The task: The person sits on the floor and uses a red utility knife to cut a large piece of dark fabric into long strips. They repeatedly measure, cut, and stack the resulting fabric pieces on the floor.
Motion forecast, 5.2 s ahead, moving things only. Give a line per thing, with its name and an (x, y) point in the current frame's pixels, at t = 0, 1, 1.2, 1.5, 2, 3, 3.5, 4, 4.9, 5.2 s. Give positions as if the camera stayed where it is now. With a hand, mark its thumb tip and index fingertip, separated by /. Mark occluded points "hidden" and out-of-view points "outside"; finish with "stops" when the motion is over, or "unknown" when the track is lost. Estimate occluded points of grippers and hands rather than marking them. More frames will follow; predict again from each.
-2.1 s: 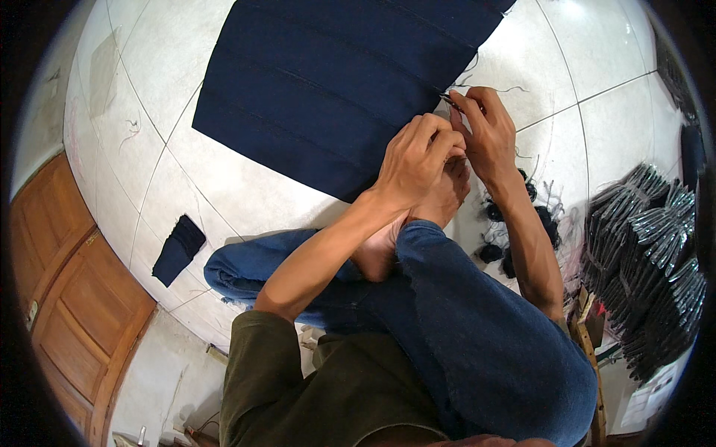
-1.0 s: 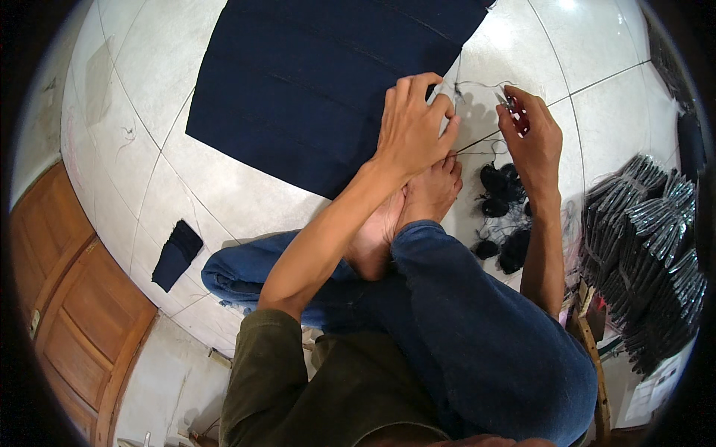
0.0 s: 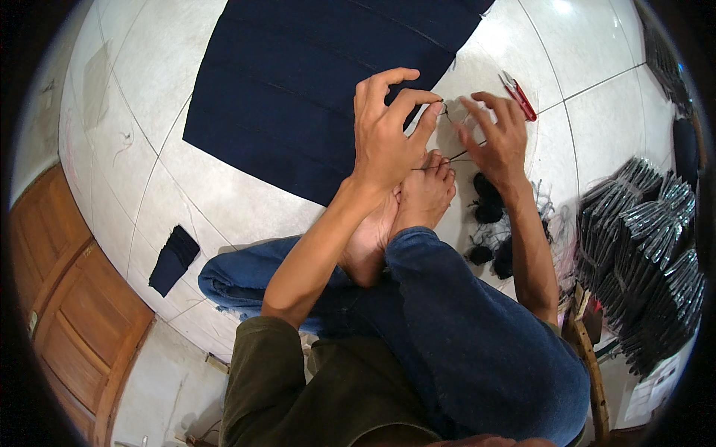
left hand: (437, 112)/(436, 102) (425, 114)/(438, 97) (393, 96)/(413, 76) (391, 82)/(413, 68) (384, 84)/(401, 69) (397, 64)/(402, 43) (464, 196)/(470, 182) (300, 68)/(339, 73) (403, 118)/(403, 118) (408, 85)/(402, 96)
right hand: (467, 121)/(473, 97) (547, 216)/(540, 216) (527, 163)/(533, 153) (425, 121)/(437, 101) (453, 138)/(456, 141) (529, 128)/(514, 135) (516, 189)/(496, 206) (398, 164)/(399, 146) (435, 106)/(432, 121) (412, 160)/(420, 144)

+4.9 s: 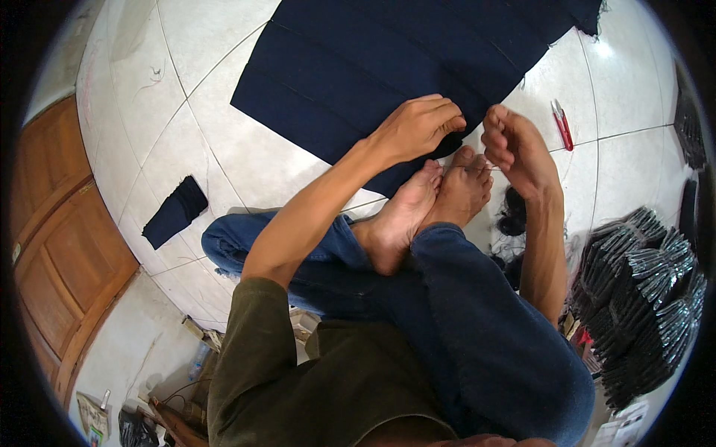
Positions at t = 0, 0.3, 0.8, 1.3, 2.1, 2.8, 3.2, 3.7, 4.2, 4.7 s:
large navy fabric panel: (403, 65) (408, 59) (410, 59) (425, 54) (427, 36) (431, 38) (423, 44) (420, 47) (427, 38) (433, 30)
left hand: (463, 117)/(461, 117) (474, 89)/(463, 97) (473, 116)/(466, 133) (385, 77)/(389, 76) (374, 14)/(311, 4) (403, 33)/(336, 16) (417, 32)/(340, 22) (394, 32)/(329, 20) unknown
right hand: (499, 114)/(491, 126) (460, 158)/(470, 145) (499, 82)/(493, 97) (433, 103)/(421, 116) (600, 220)/(591, 222) (545, 203)/(563, 227) (491, 141)/(501, 117) (489, 179)/(485, 179) (550, 219)/(558, 221) (475, 207)/(489, 218)

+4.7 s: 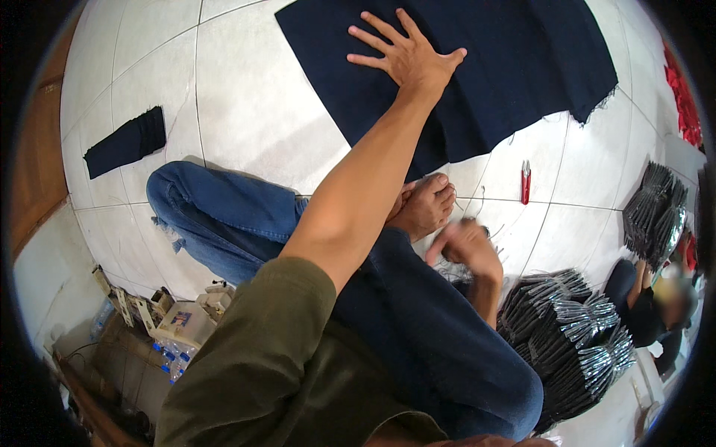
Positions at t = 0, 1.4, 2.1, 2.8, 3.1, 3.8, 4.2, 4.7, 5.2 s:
large navy fabric panel: (464, 69) (449, 65) (445, 62) stops
wound bundle of dark thread: hidden hidden hidden (489, 235) (501, 247) (525, 273) (480, 181) (515, 292) (505, 250)
left hand: (462, 50)/(400, 12) (385, 35)/(346, 7) (379, 29)/(340, 3) (380, 17)/outside (378, 12)/outside outside outside outside outside
right hand: (440, 227)/(446, 241) (472, 252)/(485, 273) (501, 271)/(507, 289) (474, 224)/(484, 246) (456, 247)/(463, 265) (505, 262)/(510, 281) (458, 181)/(467, 195) (503, 281)/(503, 302) (481, 236)/(493, 247)

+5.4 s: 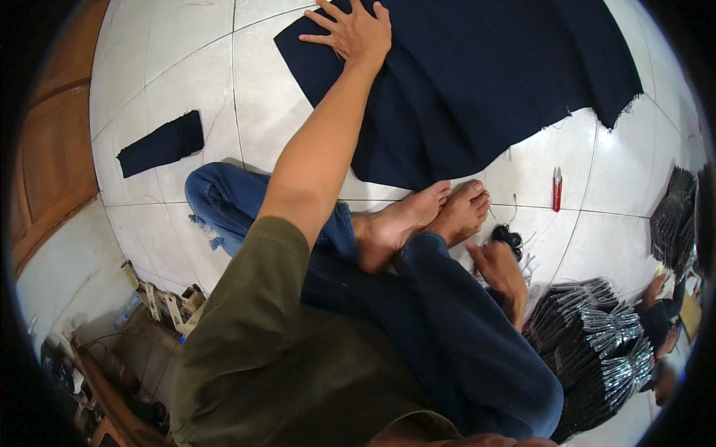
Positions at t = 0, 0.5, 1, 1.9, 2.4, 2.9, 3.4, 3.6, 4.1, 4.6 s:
wound bundle of dark thread: (533, 244) (529, 215) (549, 290) (535, 220) (519, 199) (539, 276) (520, 312) (515, 278) hidden hidden
left hand: (380, 5)/outside (379, 5)/outside (377, 4)/outside (380, 2)/outside outside outside (420, 29)/(406, 6) (509, 256)/(511, 235) (494, 240)/(491, 234) (484, 222)/(497, 208)
right hand: (481, 242)/(488, 266) (510, 204)/(518, 216) (536, 275)/(541, 299) (488, 233)/(486, 243) (500, 192)/(506, 196) (525, 266)/(524, 284) (512, 308)/(509, 311) (542, 300)/(519, 254) (538, 316)/(534, 305) (491, 223)/(507, 199)

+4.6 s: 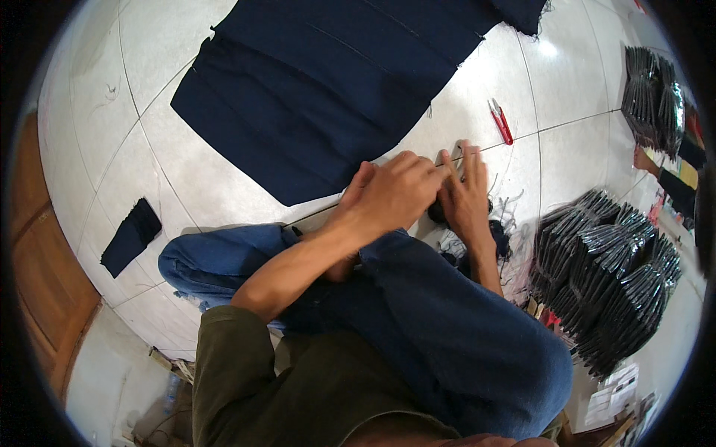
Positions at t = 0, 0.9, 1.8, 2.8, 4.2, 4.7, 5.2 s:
red thread snips: (501, 122) (501, 122) (501, 122) (501, 122) (440, 118) (422, 117) (471, 127)
large navy fabric panel: (341, 73) (341, 73) (341, 73) (341, 73) (419, 28) (419, 27) (417, 36)
clump of dark thread balls: (441, 210) (465, 258) stops
left hand: (433, 190)/(440, 170) (440, 159)/(438, 151) (450, 163)/(448, 158) (480, 278)/(473, 263) (415, 127)/(432, 76) (412, 126)/(432, 76) (373, 159)/(391, 121)
right hand: (447, 185)/(453, 154) (529, 254)/(524, 246) (497, 236)/(502, 233) (471, 262)/(467, 252) (444, 121)/(443, 122) (430, 118)/(427, 122) (472, 134)/(472, 127)

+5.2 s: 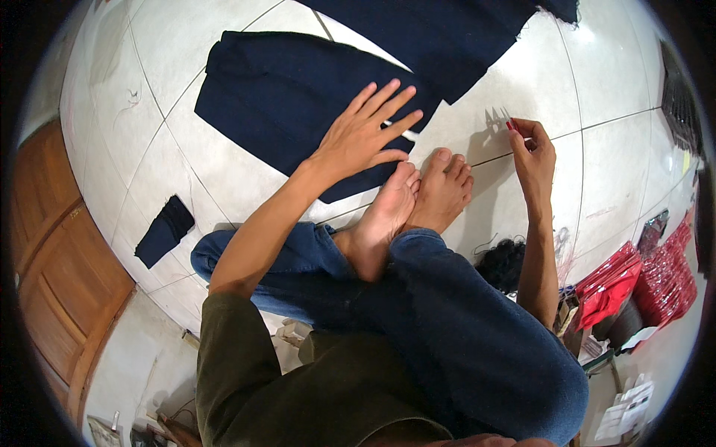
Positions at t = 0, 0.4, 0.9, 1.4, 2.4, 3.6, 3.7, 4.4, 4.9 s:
red thread snips: (510, 124) (490, 124) (508, 123) (484, 128) (500, 133) (523, 154) stops
navy fabric strip: (274, 145) (285, 130) (290, 117) (296, 114) (317, 127) (290, 113) (293, 110) (301, 98) (321, 89)
navy fabric section: (308, 78) (311, 61) (306, 58) (315, 60) (315, 60) (315, 60) (315, 60) (332, 165) (333, 163)
left hand: (406, 157)/(424, 116) (419, 136)/(424, 105) (422, 138)/(428, 82) (433, 126)/(427, 81) (307, 89)/(295, 64) (235, 143)/(237, 160) (239, 143)/(236, 158) (395, 54)/(397, 31) (272, 68)/(262, 65)
right hand: (510, 131)/(511, 123) (490, 128)/(493, 119) (507, 126)/(514, 114) (480, 129)/(488, 120) (499, 138)/(506, 120) (362, 111)/(364, 87) (364, 112)/(365, 91) (424, 111)/(434, 104) (402, 83)/(412, 77)

